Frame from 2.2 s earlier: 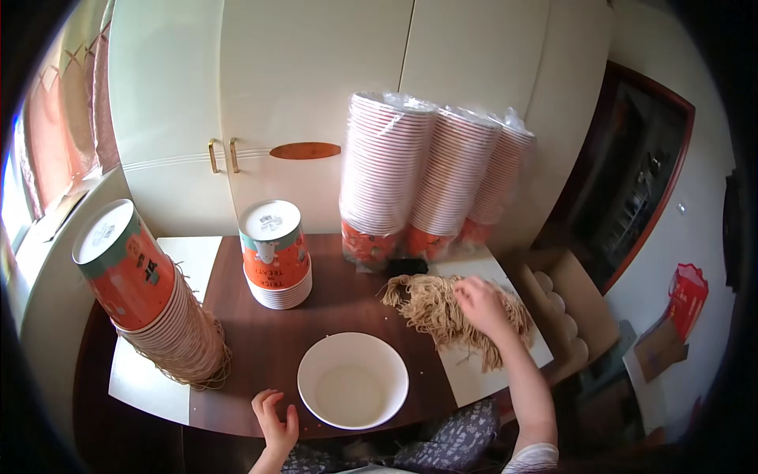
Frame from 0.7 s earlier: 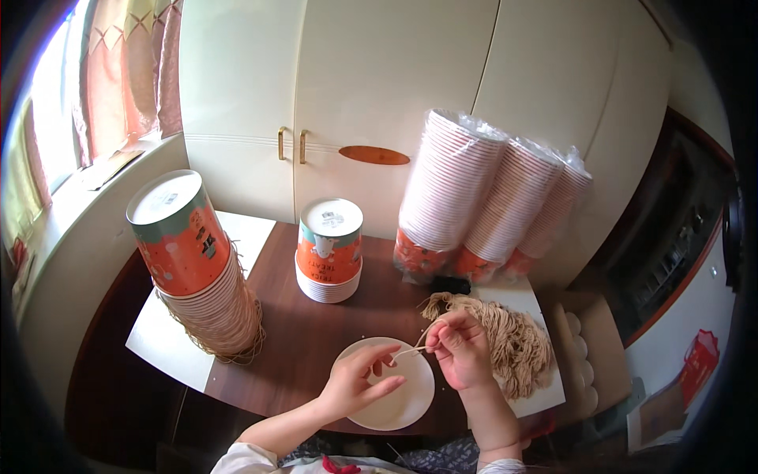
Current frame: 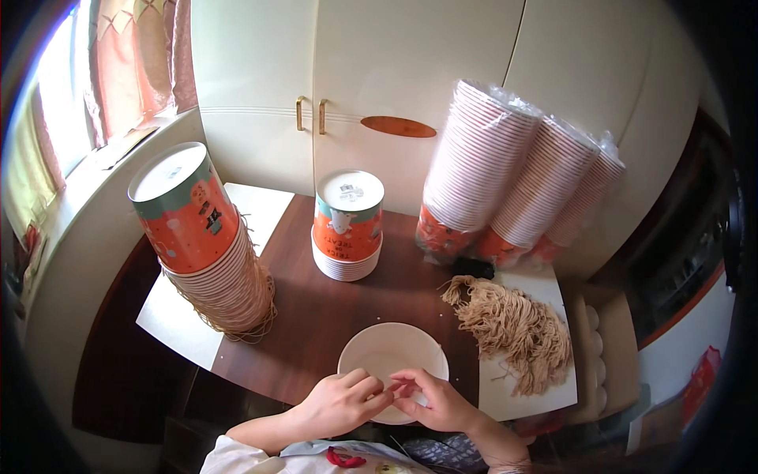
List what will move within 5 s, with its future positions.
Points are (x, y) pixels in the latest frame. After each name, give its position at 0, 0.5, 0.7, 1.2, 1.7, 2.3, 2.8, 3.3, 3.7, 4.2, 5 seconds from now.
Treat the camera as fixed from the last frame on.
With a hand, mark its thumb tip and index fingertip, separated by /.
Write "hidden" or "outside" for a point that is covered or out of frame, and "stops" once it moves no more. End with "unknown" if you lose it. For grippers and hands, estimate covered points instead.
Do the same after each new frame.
orange paper bucket with white inside: (393, 366) (391, 372) (388, 373) (387, 374) (386, 377) (388, 374) (388, 376) (387, 373) (389, 372) (409, 353) (422, 351)
piece of tan twine: (404, 378) (390, 398) (387, 401) (388, 402) (388, 403) (386, 402) (385, 403) (394, 404) (435, 403) (422, 411) hidden
left hand: (374, 407)/(388, 395) (393, 324)/(400, 310) (395, 332)/(403, 328) (391, 336)/(404, 333) (404, 339)/(403, 332) (395, 337)/(403, 321) (401, 340)/(402, 336) (382, 312)/(382, 305) (353, 328)/(347, 310) (353, 356)/(365, 325) (369, 364)/(391, 334)
right hand: (393, 404)/(393, 375) (399, 400)/(401, 398) (396, 403)/(397, 401) (397, 403)/(400, 403) (396, 405)/(399, 404) (395, 404)/(398, 404) (394, 404)/(398, 404) (400, 405)/(404, 403) (441, 400)/(443, 399) (431, 412)/(433, 408) (409, 409)/(407, 401)

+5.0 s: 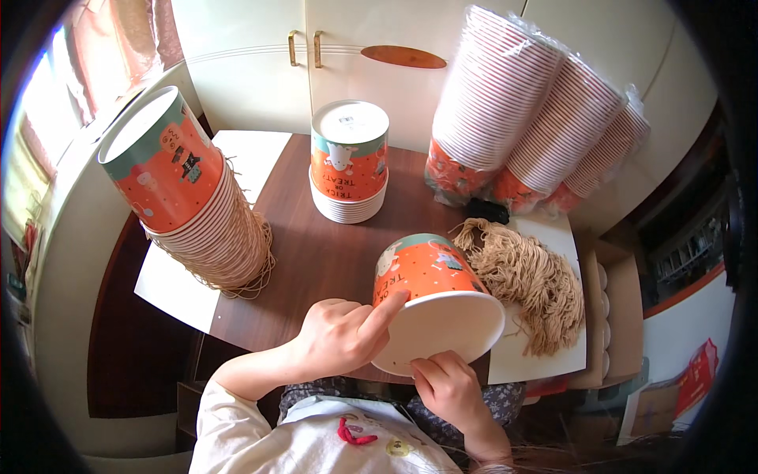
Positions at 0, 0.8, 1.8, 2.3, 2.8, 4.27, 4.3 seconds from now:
orange paper bucket with white inside: (435, 308) (435, 305) (429, 306) (431, 266) (416, 265) (433, 294) (434, 294)
piece of tan twine: hidden hidden (408, 377) (424, 345) (418, 334) (423, 337) (425, 338)
right hand: (418, 372)/(416, 364) (414, 374)/(413, 367) (407, 371)/(409, 360) (424, 316)/(424, 310) (420, 316)/(417, 302) (442, 350)/(435, 332) (443, 351)/(436, 334)

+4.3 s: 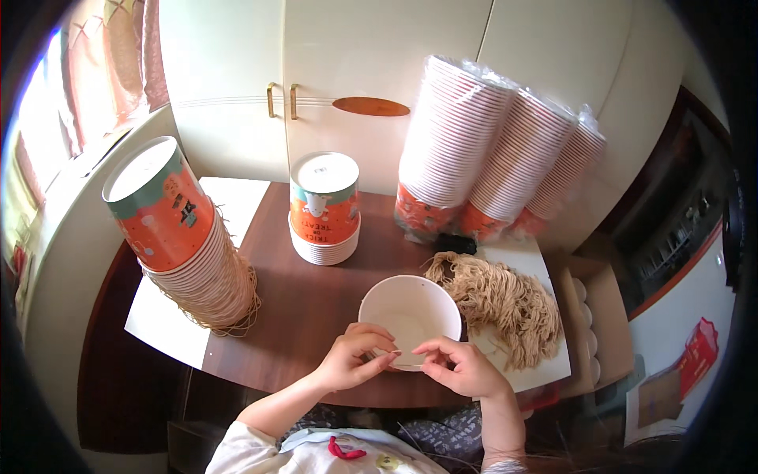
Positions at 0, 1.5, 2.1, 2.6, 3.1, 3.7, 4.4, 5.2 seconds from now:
piece of tan twine: (405, 359) (383, 359) (378, 356) (372, 363) (375, 357) stops
left hand: (393, 358)/(395, 355) (374, 346)/(383, 352) (374, 357)/(378, 351) (367, 351)/(365, 342) (367, 363)/(364, 353) (363, 353)/(364, 345) (370, 354)/(376, 351) (367, 355)/(375, 353)
right hand: (423, 370)/(415, 354) (388, 368)/(387, 364) (383, 363)/(389, 353) (378, 358)/(382, 353) (376, 357)/(382, 352) (378, 358)/(383, 351) (380, 354)/(386, 349) (381, 359)/(383, 357)

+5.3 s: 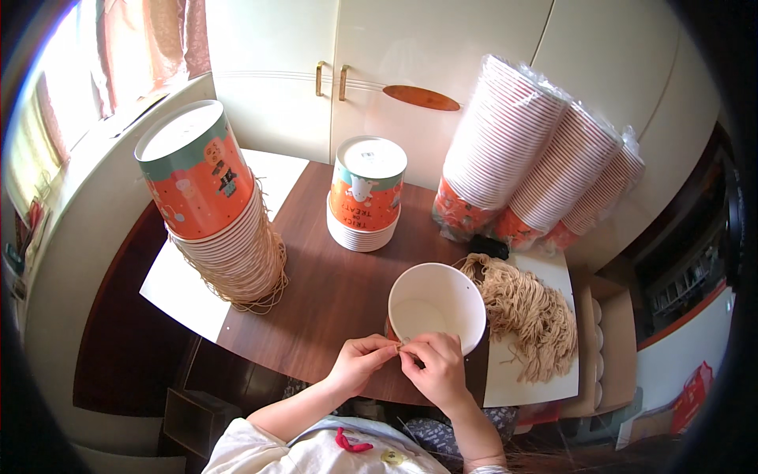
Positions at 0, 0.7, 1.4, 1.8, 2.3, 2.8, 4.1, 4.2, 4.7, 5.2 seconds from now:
left hand: (390, 348)/(398, 347) (393, 361)/(398, 350) (402, 360)/(403, 356) (406, 358)/(406, 354) (405, 355)/(405, 353) (404, 353)/(406, 350) (403, 352)/(406, 346) (403, 352)/(406, 345) (406, 357)/(402, 349) (408, 358)/(403, 348)
right hand: (405, 353)/(407, 351) (405, 354)/(410, 352) (411, 357)/(419, 354) (416, 356)/(422, 351) (418, 355)/(424, 349) (411, 356)/(419, 345) stops

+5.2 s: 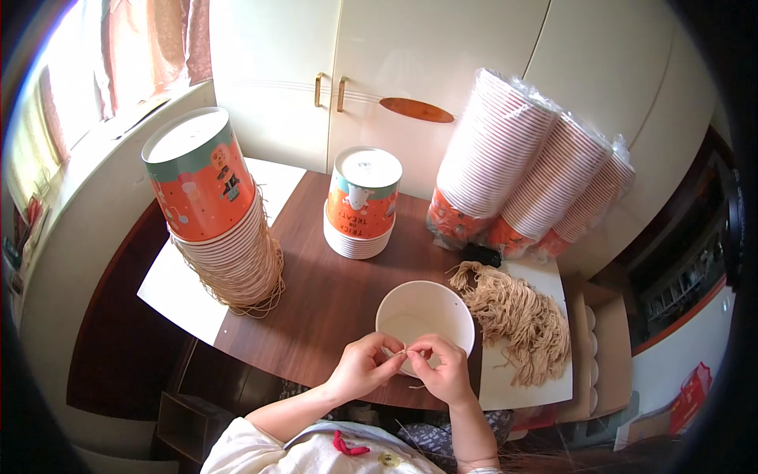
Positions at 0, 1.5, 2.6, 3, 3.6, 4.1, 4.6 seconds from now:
orange paper bucket with white inside: (424, 325) (424, 325) (424, 325) (424, 325) (424, 325) (424, 325) (444, 317)
piece of tan twine: (406, 353) (403, 356) (408, 360) (406, 363) (404, 358) (406, 333) (459, 318)
left hand: (403, 360)/(398, 351) (390, 353)/(392, 350) (386, 342)/(388, 332) (403, 344)/(402, 335) (396, 345)/(392, 341) (384, 351)/(378, 348) (379, 354)/(386, 343)
right hand: (411, 353)/(413, 348) (406, 355)/(409, 353) (408, 340)/(406, 333) (415, 339)/(417, 335) (408, 331)/(417, 330) (421, 301)/(433, 303) (455, 293)/(464, 294)

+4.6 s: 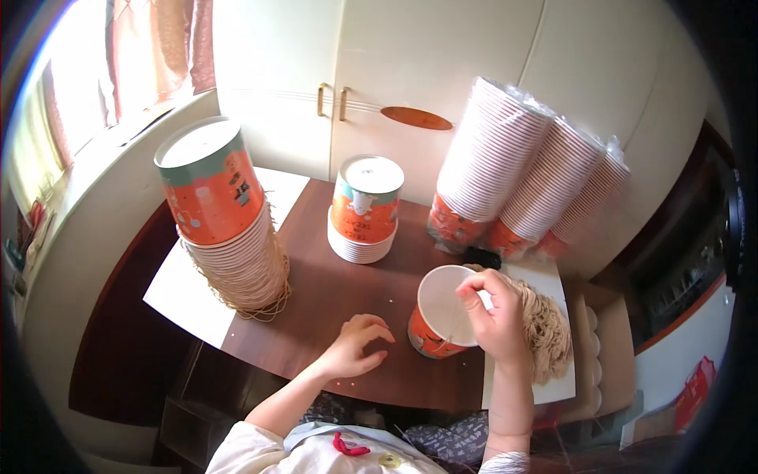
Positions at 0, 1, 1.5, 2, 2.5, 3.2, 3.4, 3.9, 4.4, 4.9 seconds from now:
orange paper bucket with white inside: (448, 313) (453, 314) (391, 317) (399, 326) (408, 326) (422, 338) (422, 338) (422, 338) (430, 323) (429, 318)
piece of tan twine: (462, 314) (462, 349) (456, 319) (461, 312) (447, 312) (454, 334) (454, 334) (453, 334) (461, 328) (453, 314)
left hand: (385, 354)/(392, 343) (428, 340)/(428, 333) (366, 273)/(366, 271) (372, 278)/(374, 275) (392, 376)/(397, 370) (385, 385)/(392, 379) (385, 384)/(391, 379) (386, 384)/(391, 379) (400, 365)/(402, 361) (409, 368)/(402, 364)
right hand: (457, 290)/(466, 291) (481, 340)/(488, 335) (548, 375)/(541, 369) (535, 311)/(532, 297) (439, 346)/(437, 337) (420, 369)/(417, 361) (418, 369)/(415, 362) (415, 373)/(412, 366) (419, 377)/(421, 360) (415, 362)/(419, 342)

